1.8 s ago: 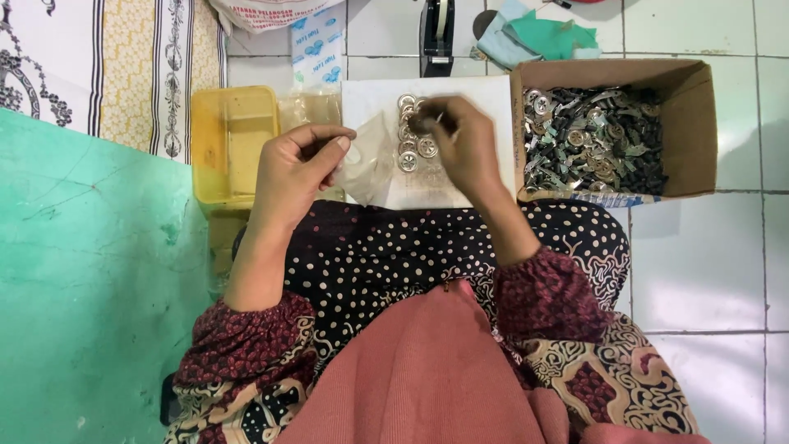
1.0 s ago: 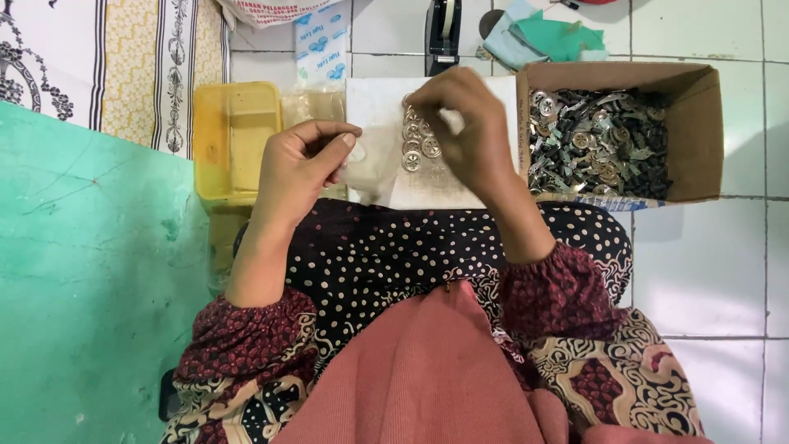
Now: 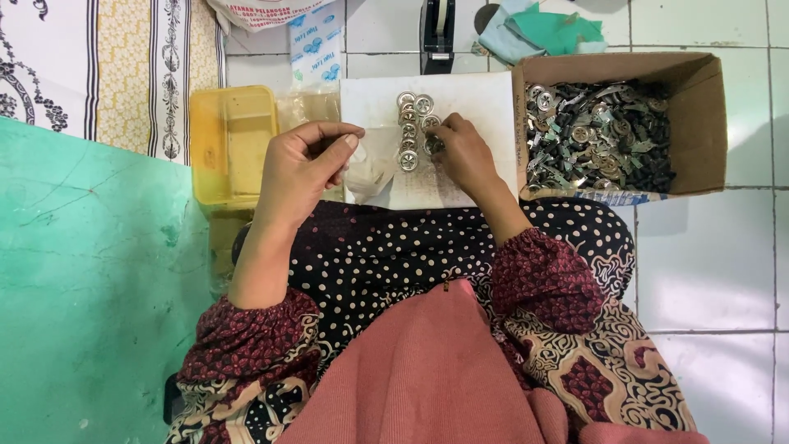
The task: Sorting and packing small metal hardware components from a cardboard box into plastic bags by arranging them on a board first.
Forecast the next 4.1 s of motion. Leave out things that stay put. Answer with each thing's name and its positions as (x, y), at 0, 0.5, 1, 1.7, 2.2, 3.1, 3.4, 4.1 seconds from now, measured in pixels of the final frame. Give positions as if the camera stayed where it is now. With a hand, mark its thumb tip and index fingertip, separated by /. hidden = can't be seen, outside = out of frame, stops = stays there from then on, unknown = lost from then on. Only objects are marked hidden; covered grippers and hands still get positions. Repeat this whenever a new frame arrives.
clear plastic bag: (370, 165) (373, 166) (371, 183) (369, 166) (373, 167) (367, 168) (366, 170) (372, 174)
round silver metal piece: (408, 160) (408, 160) (409, 160) (410, 160) (433, 142) hidden hidden hidden
round silver metal piece: (408, 146) (408, 146) (408, 146) (408, 146) (408, 146) (408, 146) (408, 137) (388, 149)
right hand: (435, 161)/(431, 135) (439, 161)/(442, 135) (372, 152)/(357, 154) (406, 171)/(406, 141) (421, 157)/(423, 144) (403, 147)/(411, 101) (408, 152)/(406, 121) (376, 155)/(374, 137)

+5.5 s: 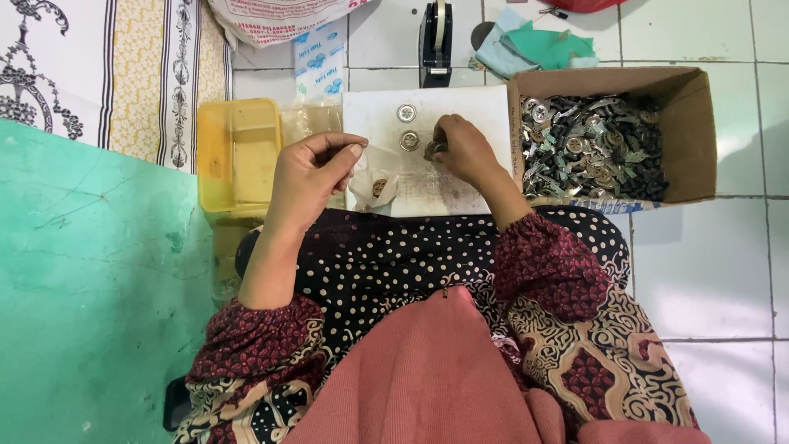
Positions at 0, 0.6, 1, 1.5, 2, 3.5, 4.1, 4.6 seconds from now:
clear plastic bag: (376, 178) (373, 189) (368, 176) (377, 178) (386, 180) (418, 170) (449, 154) (435, 154)
round silver metal piece: (406, 112) (406, 112) (427, 150) (438, 169) (441, 172) hidden hidden hidden
left hand: (357, 151)/(362, 145) (357, 148)/(364, 142) (348, 148)/(354, 143) (358, 153)/(365, 145) (367, 155)/(372, 149) (404, 212)/(404, 190) (436, 227)/(433, 182) (467, 232)/(447, 194)
right hand: (436, 159)/(437, 137) (360, 177)/(356, 156) (393, 146)/(390, 107) (439, 182)/(435, 164) (444, 188)/(434, 167) (414, 128)/(414, 126) (483, 115)/(482, 108) (435, 189)/(430, 165)

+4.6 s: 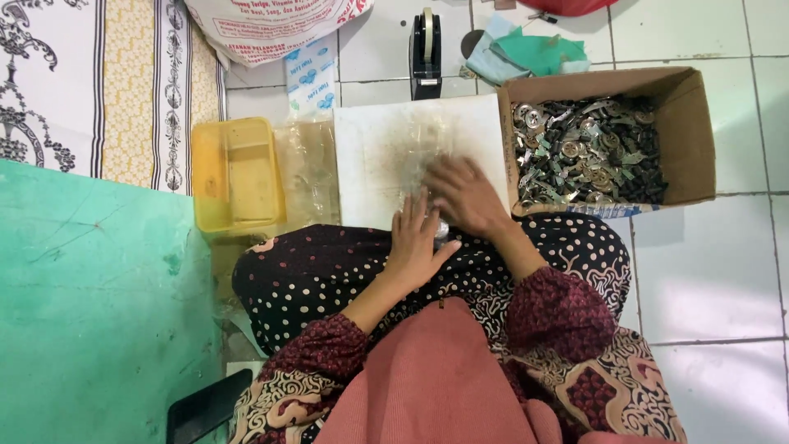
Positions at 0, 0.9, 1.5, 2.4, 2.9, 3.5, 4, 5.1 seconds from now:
clear plastic bag: (425, 166) (432, 188) (426, 191) (421, 177) (424, 181) (425, 164) (426, 176) (428, 194)
left hand: (461, 243)/(439, 206) (436, 198)/(447, 176) (409, 169)/(399, 137) (396, 119)/(366, 108) (438, 93)/(431, 98) (420, 188)/(425, 174) (428, 188)/(437, 173) (413, 188)/(413, 187)
right hand: (427, 202)/(421, 177) (433, 135)/(445, 123) (445, 156)/(435, 144) (440, 160)/(442, 147) (442, 158)/(445, 145) (439, 149)/(433, 135) (421, 130)/(426, 116) (439, 170)/(441, 169)

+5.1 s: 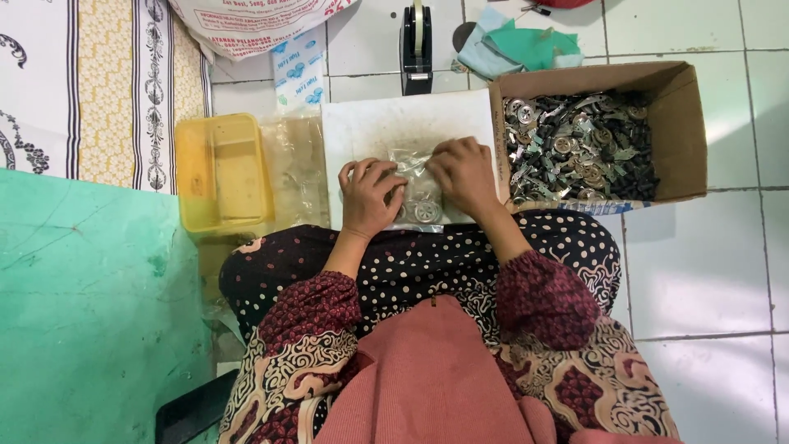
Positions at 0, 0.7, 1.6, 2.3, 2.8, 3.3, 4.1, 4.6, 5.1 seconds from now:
strip of clear tape: hidden hidden hidden hidden hidden hidden (426, 129) (424, 175) (424, 171)
left hand: (402, 185)/(402, 184) (398, 168)/(391, 159) (396, 174)/(397, 163) (415, 202)/(417, 180) (415, 205)/(417, 175) (414, 207)/(414, 178) (419, 208)/(420, 181) stops
right hand: (428, 167)/(431, 165) (427, 169)/(426, 147) (427, 174)/(427, 162) (457, 122)/(456, 110) (417, 65)/(427, 68) (422, 80)/(442, 63) (433, 126)/(430, 120) (431, 181)/(433, 178) (434, 177)/(436, 173)

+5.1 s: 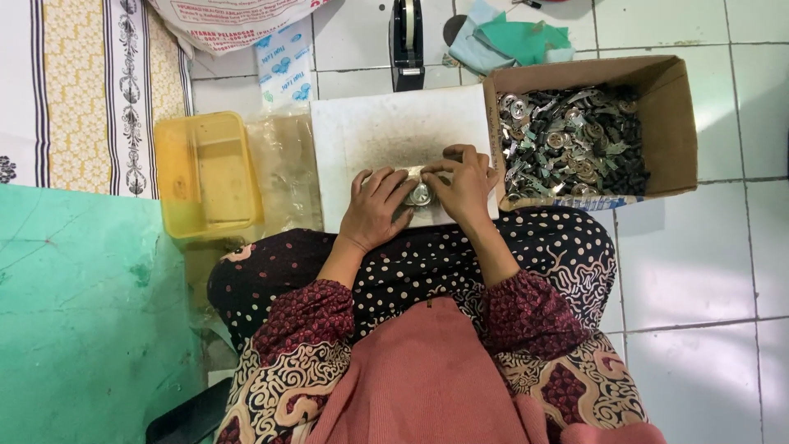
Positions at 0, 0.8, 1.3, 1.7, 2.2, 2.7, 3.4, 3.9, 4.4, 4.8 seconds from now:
clear plastic bag: (419, 190) (420, 197) (416, 197) (417, 196) (421, 195) (412, 193) (393, 175) (369, 186) (240, 192) (187, 164)
left hand: (415, 208)/(416, 182) (413, 205)/(416, 186) (414, 206)/(414, 185) (415, 205)/(415, 186) (416, 209)/(416, 190) (415, 200)/(408, 177) (390, 194)/(370, 163) (364, 185)/(348, 161) (227, 198)/(205, 176) (192, 175)/(162, 160)
right hand: (427, 177)/(429, 173) (446, 178)/(441, 181) (421, 187)/(423, 183) (420, 186)/(427, 172) (424, 182)/(438, 171) (425, 177)/(418, 182) (411, 169)/(421, 145) (383, 176)/(384, 167) (250, 210)/(252, 164) (226, 207)/(210, 192)

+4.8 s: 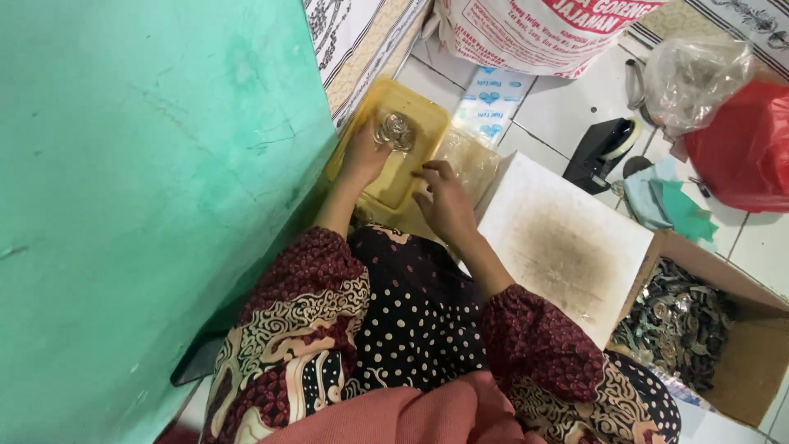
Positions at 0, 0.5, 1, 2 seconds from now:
clear plastic bag: (394, 131) (403, 130) (433, 138) hidden
left hand: (393, 144)/(375, 112) (401, 159)/(397, 127) (425, 154)/(431, 124) (665, 349)/(649, 340)
right hand: (415, 195)/(413, 174) (403, 207)/(403, 199) (498, 242)/(499, 227) (637, 319)/(643, 306)

